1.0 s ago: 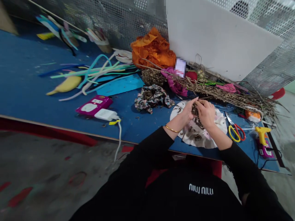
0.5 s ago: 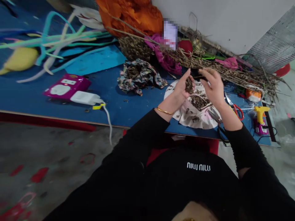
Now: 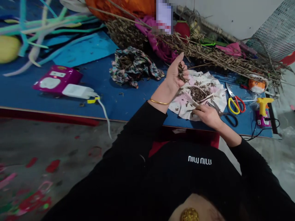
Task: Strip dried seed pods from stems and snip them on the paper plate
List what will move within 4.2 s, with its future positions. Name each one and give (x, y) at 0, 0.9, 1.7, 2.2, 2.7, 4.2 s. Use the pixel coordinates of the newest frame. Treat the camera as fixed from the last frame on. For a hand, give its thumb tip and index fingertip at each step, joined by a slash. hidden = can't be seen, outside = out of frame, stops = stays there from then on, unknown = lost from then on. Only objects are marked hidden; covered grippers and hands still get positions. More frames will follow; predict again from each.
clump of dried brown seed pods: (182, 73) hidden (195, 87) (195, 86) (167, 59) (197, 90)
right hand: (197, 111)/(192, 112) (206, 83)/(200, 79) (197, 87)/(195, 79) (201, 83)/(196, 72) (183, 92)/(179, 89) (198, 83)/(195, 83)

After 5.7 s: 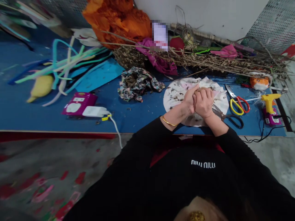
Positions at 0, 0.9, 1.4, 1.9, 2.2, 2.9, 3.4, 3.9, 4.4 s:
clump of dried brown seed pods: (195, 98) (196, 95) (197, 97) (198, 96) (197, 97) (196, 95) (191, 95) (198, 99) (198, 96)
large black scissors: (226, 117) (226, 117) (226, 117) (226, 117) (226, 117) (226, 117) (225, 118) (228, 118) (219, 94)
left hand: (199, 83)/(200, 90) (197, 82)/(203, 84) (195, 81)/(200, 89) unknown
right hand: (191, 94)/(191, 95) (197, 91)/(197, 81) (191, 95)/(192, 91) (199, 91)/(197, 93) (203, 90)/(197, 89) (215, 105)/(216, 95) (230, 126)/(227, 113) (234, 125)/(229, 113) (211, 105)/(212, 94)

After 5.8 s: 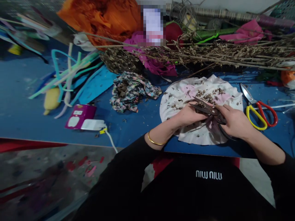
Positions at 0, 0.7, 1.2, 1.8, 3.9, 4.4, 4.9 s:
left hand: (209, 118)/(213, 109) (208, 116)/(213, 109) (208, 111)/(201, 87) (209, 112)/(203, 88) (207, 115)/(206, 115) (207, 116)/(207, 116) (207, 116)/(208, 116)
right hand: (217, 121)/(213, 108) (218, 118)/(214, 108) (213, 119)/(215, 102) (212, 120)/(213, 105) (221, 120)/(216, 108) (222, 119)/(216, 107) (219, 119)/(215, 105)

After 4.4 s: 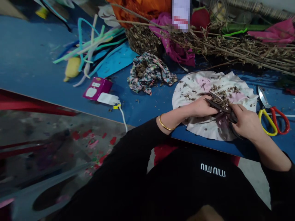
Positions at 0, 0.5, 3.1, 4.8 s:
large black scissors: (225, 109) (226, 110) (229, 120) (249, 106)
left hand: (218, 112)/(218, 112) (219, 112)/(220, 113) (211, 101)/(215, 97) (218, 98)/(214, 96)
right hand: (231, 119)/(227, 106) (229, 118)/(227, 104) (222, 93)/(223, 97) (243, 114)/(238, 105)

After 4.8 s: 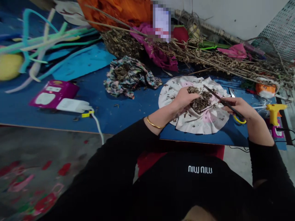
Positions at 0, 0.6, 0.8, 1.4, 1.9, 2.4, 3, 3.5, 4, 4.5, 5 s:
large black scissors: (224, 103) (213, 105) (211, 108) (208, 110) (208, 109) (206, 109) (206, 109) (205, 109) (205, 109) (206, 109) (210, 107)
left hand: (200, 97)/(196, 96) (202, 102)/(203, 96) (204, 106)/(203, 103) (202, 110)/(200, 110) (203, 111)/(202, 112) (203, 111)/(201, 112) (203, 111)/(198, 112) (203, 111)/(198, 111) (203, 111)/(197, 112) (200, 111)/(198, 110) (201, 107)/(200, 104)
right hand: (221, 109)/(217, 103) (211, 117)/(211, 100) (208, 117)/(208, 102) (213, 115)/(207, 104) (210, 116)/(206, 104) (209, 116)/(206, 105) (208, 116)/(206, 106) (209, 116)/(207, 105) (208, 116)/(206, 106) (209, 114)/(206, 105) (211, 112)/(209, 100)

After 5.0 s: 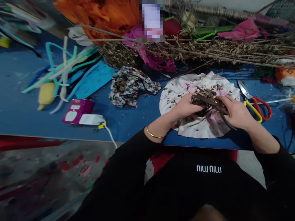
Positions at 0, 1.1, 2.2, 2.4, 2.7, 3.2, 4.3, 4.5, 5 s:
left hand: (204, 108)/(203, 104) (207, 107)/(203, 99) (206, 111)/(205, 112) (205, 111)/(204, 111) (206, 112)/(205, 112) (206, 112)/(204, 112) (205, 113)/(202, 114) (206, 111)/(204, 110) (204, 107)/(204, 105)
right hand: (217, 112)/(214, 98) (218, 113)/(214, 103) (215, 117)/(213, 105) (216, 115)/(213, 106) (215, 115)/(212, 104) (215, 115)/(212, 102) (216, 114)/(213, 107) (215, 112)/(214, 101) (213, 115)/(214, 100)

